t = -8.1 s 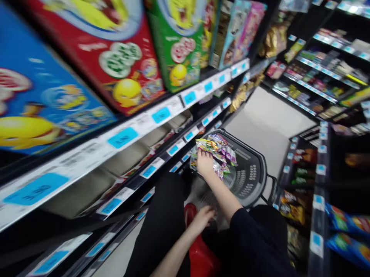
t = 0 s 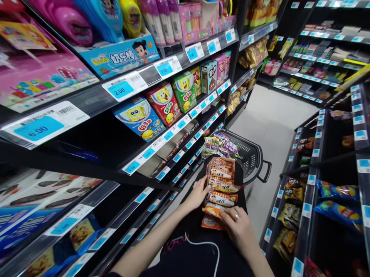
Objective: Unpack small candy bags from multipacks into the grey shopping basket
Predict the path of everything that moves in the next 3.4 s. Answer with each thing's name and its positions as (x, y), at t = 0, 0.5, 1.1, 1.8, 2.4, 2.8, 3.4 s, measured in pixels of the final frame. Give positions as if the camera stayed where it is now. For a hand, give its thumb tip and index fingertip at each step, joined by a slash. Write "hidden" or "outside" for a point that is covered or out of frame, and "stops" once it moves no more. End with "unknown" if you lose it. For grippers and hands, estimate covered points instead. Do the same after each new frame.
cardboard multipack box of orange candy bags: (220, 189) (222, 163) stops
orange QQ candy bag: (216, 212) (226, 181) (240, 217) (237, 194) (236, 196) (237, 201) (238, 188)
left hand: (210, 185)/(209, 176) (209, 190)/(219, 183) (222, 222)/(227, 183) (226, 204)/(225, 182) (224, 188)/(226, 192) (220, 186)/(215, 184) (214, 183)/(213, 196)
right hand: (223, 218)/(218, 214) (241, 180)/(236, 180) (263, 214)/(252, 213) (250, 199)/(248, 184) (252, 195)/(250, 204) (256, 193)/(255, 195) (256, 196)/(252, 201)

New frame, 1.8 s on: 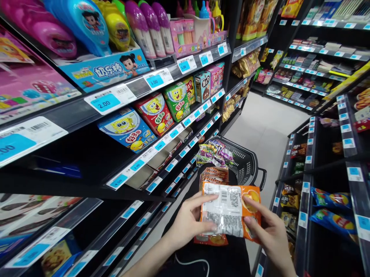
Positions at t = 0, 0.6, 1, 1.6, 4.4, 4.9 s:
cardboard multipack box of orange candy bags: (214, 178) (214, 178) (214, 178) (214, 178) (214, 178) (198, 194)
orange QQ candy bag: (230, 212) (228, 215) (230, 220) (231, 205) (225, 180) (228, 173)
left hand: (217, 225)/(217, 199) (216, 206)/(218, 211) (212, 205)/(206, 201) (205, 200)/(205, 215) unknown
right hand: (244, 217)/(241, 200) (245, 214)/(243, 223) (249, 211)/(249, 213) (249, 214)/(246, 219) (226, 179)/(227, 178) (238, 176)/(236, 182)

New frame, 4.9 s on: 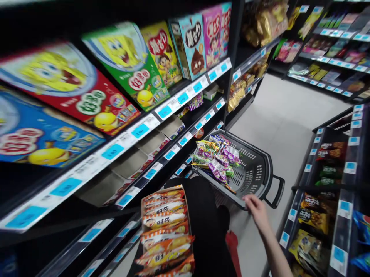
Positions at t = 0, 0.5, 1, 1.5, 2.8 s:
orange QQ candy bag: (172, 269) outside outside outside outside

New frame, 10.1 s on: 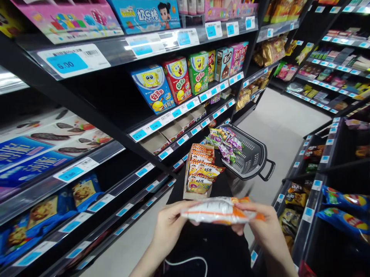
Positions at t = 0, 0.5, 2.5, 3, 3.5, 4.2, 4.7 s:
orange QQ candy bag: (219, 211) (226, 196) (234, 155) (227, 149) hidden hidden hidden
orange QQ candy bag: (206, 172) (206, 172) (206, 172) (203, 172) (208, 206) (209, 201) (209, 199)
left hand: (196, 209)/(199, 212) (209, 193)/(208, 207) unknown
right hand: (240, 213)/(233, 211) (243, 198)/(236, 198) (235, 156)/(235, 157) (213, 167)/(207, 166) (209, 207)/(206, 213) (226, 204)/(223, 190) (228, 197)/(224, 198)

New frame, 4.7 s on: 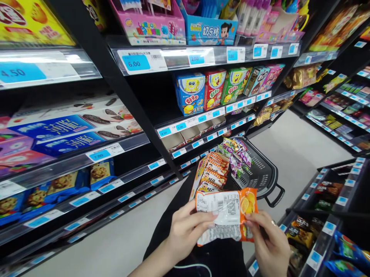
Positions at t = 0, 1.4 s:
orange QQ candy bag: (226, 216) (230, 228)
left hand: (213, 223)/(219, 218) (209, 223)/(211, 212)
right hand: (249, 221)/(245, 221) (247, 213)/(246, 215)

